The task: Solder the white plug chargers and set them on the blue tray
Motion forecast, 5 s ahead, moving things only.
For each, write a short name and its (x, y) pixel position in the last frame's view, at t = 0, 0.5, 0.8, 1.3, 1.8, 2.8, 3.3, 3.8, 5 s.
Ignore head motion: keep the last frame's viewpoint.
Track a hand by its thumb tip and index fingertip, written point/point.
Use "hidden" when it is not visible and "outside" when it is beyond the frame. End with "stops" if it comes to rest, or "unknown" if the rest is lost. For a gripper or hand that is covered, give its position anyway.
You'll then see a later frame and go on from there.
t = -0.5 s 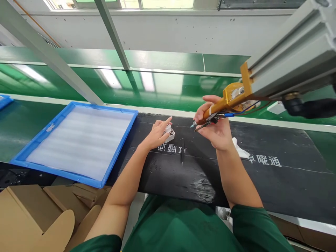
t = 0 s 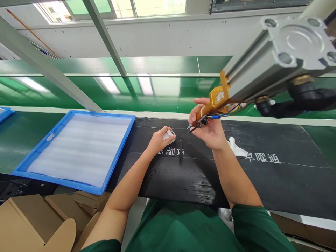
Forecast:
orange and silver pneumatic dispenser tool: (222, 97) (219, 97) (218, 98) (216, 99) (218, 98) (257, 102) (247, 107) (241, 105) (227, 97)
white plug charger: (169, 135) (174, 138) (175, 137) (175, 136) (174, 136) (142, 125) (142, 128) stops
white plug charger: hidden hidden hidden hidden hidden (225, 96) (225, 96) hidden (179, 127)
left hand: (175, 137)/(172, 133) (178, 140)/(176, 133) (179, 139)/(176, 129) (179, 138)/(176, 128) (179, 138)/(174, 130) (153, 122)/(134, 110) (204, 110)/(197, 98) unknown
right hand: (190, 129)/(192, 108) (190, 128)/(194, 116) (190, 129)/(193, 122) (190, 129)/(194, 120) (191, 128)/(193, 118) (235, 123)/(233, 122) (236, 125)/(230, 127) (233, 123)/(229, 125) (192, 124)/(197, 101)

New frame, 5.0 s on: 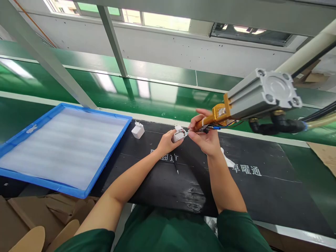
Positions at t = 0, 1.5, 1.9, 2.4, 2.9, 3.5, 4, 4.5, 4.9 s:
orange and silver pneumatic dispenser tool: (222, 113) (226, 122) (225, 117) (228, 108) (232, 107) stops
white plug charger: (180, 134) (176, 139) (171, 132) hidden hidden hidden hidden hidden hidden
left hand: (182, 140)/(181, 134) (187, 142)/(184, 137) (180, 136)/(177, 128) (152, 96)/(172, 108) (147, 96)/(171, 103) (176, 119)/(168, 99) (174, 121)/(166, 98) (173, 121)/(165, 98) (131, 97)/(163, 99)
right hand: (189, 132)/(196, 112) (185, 143)/(191, 126) (190, 137)/(196, 115) (200, 128)/(206, 109) (204, 126)/(210, 109) stops

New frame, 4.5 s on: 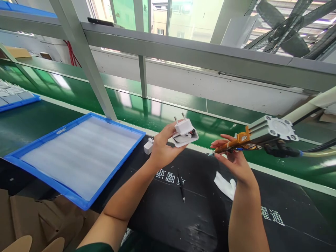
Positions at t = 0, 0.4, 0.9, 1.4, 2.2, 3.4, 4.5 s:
white plug charger: (185, 134) (171, 127) (167, 126) (165, 125) (184, 142) (169, 127) (183, 156)
left hand: (190, 142)/(186, 122) (161, 119)/(183, 123) (156, 114)/(183, 124) (155, 114)/(178, 124) (188, 148)/(186, 139) (159, 118)/(181, 128) (182, 159)/(183, 152)
right hand: (215, 153)/(221, 136) (216, 153)/(220, 137) (216, 153)/(221, 137) (219, 154)/(221, 137) (207, 154)/(215, 136) stops

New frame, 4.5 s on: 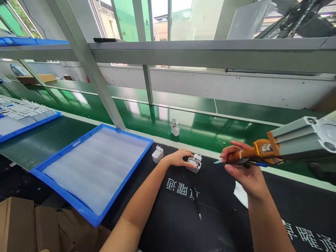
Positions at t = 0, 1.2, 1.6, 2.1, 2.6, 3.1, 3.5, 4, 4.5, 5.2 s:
orange and silver pneumatic dispenser tool: (265, 149) (253, 144) (258, 148) (263, 160) (270, 168) (274, 170) (275, 169) (274, 169) (268, 163) (265, 161)
white plug charger: (194, 163) (197, 164) (196, 165) (198, 168) (202, 172) (202, 173) (202, 172) (202, 171) (191, 166) (192, 167)
left hand: (194, 167)/(194, 159) (191, 165)/(190, 151) (193, 172)/(194, 162) (197, 172)/(198, 163) (204, 177)/(202, 168) (208, 180)/(204, 168) (209, 180)/(204, 168) (207, 179)/(203, 169) (192, 175)/(191, 165) (190, 167)/(196, 157)
right hand: (225, 163)/(230, 144) (228, 166)/(229, 142) (231, 171)/(228, 146) (217, 182)/(222, 151) (213, 188)/(219, 155) (213, 186)/(219, 156) (215, 182)/(218, 159) (218, 188)/(220, 156) (227, 182)/(221, 153) (227, 179)/(222, 153)

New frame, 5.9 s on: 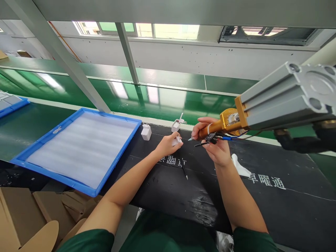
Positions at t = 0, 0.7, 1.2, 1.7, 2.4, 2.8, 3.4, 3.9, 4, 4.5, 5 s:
orange and silver pneumatic dispenser tool: (232, 121) (231, 119) (228, 120) (241, 121) (248, 128) (244, 122) (242, 120) (232, 116) (231, 115) (237, 112) (238, 111)
white plug charger: (178, 141) (179, 141) (146, 131) (144, 133) stops
white plug charger: (176, 126) (176, 126) (176, 126) (193, 127) (212, 134) stops
white plug charger: (307, 132) (307, 132) (307, 132) (307, 132) (218, 111) (213, 137) (195, 143) (195, 137) (194, 135) (186, 129) (186, 130)
left hand: (182, 144)/(181, 139) (180, 145)/(178, 136) (152, 131)/(143, 117) (189, 130)/(192, 117) (199, 119)/(195, 113) (189, 138)/(187, 123) (180, 127)/(182, 122) (190, 142)/(189, 134) (191, 143)/(190, 133) (193, 140)/(192, 131) (194, 141)/(192, 134)
right hand: (202, 142)/(201, 121) (202, 141)/(201, 121) (204, 140)/(200, 121) (216, 143)/(215, 147) (231, 145)/(221, 148) (224, 141)/(215, 138) (219, 140)/(215, 141) (206, 140)/(202, 124) (203, 141)/(200, 126) (199, 131)/(207, 112) (201, 128)/(207, 112)

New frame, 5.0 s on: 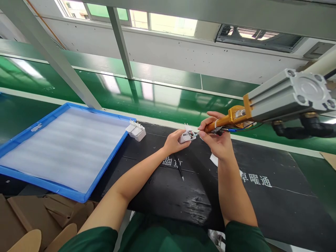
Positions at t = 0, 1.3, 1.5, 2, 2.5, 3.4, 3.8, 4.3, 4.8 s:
orange and silver pneumatic dispenser tool: (238, 115) (240, 122) (238, 120) (236, 119) (237, 116) (281, 125) stops
white plug charger: (187, 135) (185, 133) (182, 122) hidden hidden hidden hidden hidden hidden
black tweezers: (180, 169) (180, 169) (180, 169) (180, 169) (180, 169) (180, 169) (178, 157) (219, 160) (219, 152)
left hand: (190, 142)/(189, 134) (190, 138)/(186, 131) (186, 128)/(181, 123) (189, 128)/(183, 125) (188, 131)/(182, 126) (189, 134)/(187, 122) (187, 136)/(187, 122) (184, 135)/(178, 127) (193, 150)/(185, 141)
right hand: (200, 131)/(207, 115) (210, 141)/(205, 123) (206, 136)/(205, 120) (202, 136)/(204, 121) (205, 133)/(208, 115) (233, 160)/(231, 153) (171, 163)/(175, 166) (207, 162)/(209, 150) (202, 148)/(212, 144)

